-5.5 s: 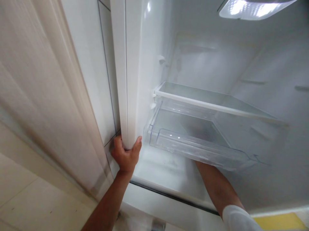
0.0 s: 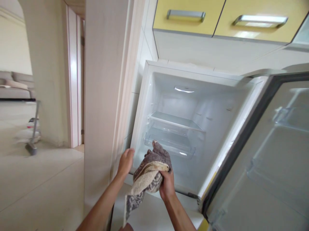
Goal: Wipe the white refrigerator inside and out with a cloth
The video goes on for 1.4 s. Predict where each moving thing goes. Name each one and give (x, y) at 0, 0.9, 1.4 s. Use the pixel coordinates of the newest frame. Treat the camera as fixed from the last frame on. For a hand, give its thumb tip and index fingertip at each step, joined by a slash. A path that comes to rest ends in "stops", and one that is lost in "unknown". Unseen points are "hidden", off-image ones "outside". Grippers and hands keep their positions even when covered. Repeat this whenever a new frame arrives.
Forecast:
grey and cream patterned cloth: (151, 170) (156, 170) (156, 163)
left hand: (132, 148)/(135, 151) (142, 166)/(145, 164) (167, 170)/(160, 154)
right hand: (159, 168)/(162, 155) (170, 167)/(174, 154) (158, 183)/(160, 154)

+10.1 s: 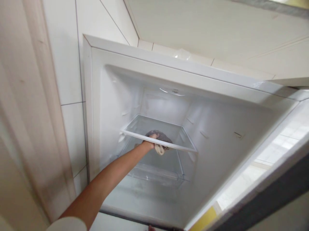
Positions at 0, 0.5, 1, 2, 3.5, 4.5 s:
grey and cream patterned cloth: (159, 141) hidden hidden (159, 162) (139, 105) (179, 111)

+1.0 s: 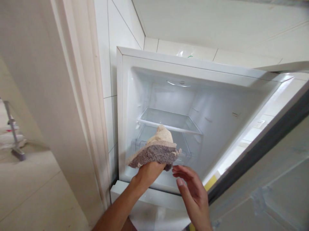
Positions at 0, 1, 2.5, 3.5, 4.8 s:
grey and cream patterned cloth: hidden (173, 135) (148, 98) (185, 101) (149, 113)
right hand: (179, 178)/(178, 167) (180, 131)/(192, 122) (150, 94)/(154, 86) (189, 98)/(192, 92) (146, 118)/(140, 115)

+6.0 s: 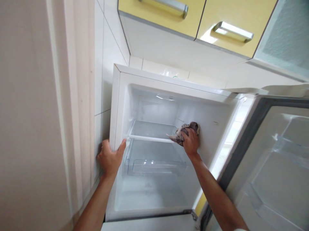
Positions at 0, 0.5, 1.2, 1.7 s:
grey and cream patterned cloth: (185, 133) (176, 124) (180, 116) (185, 121)
right hand: (185, 136)/(180, 132) (175, 122)/(173, 122) (181, 110)/(180, 110) (190, 118)/(186, 115)

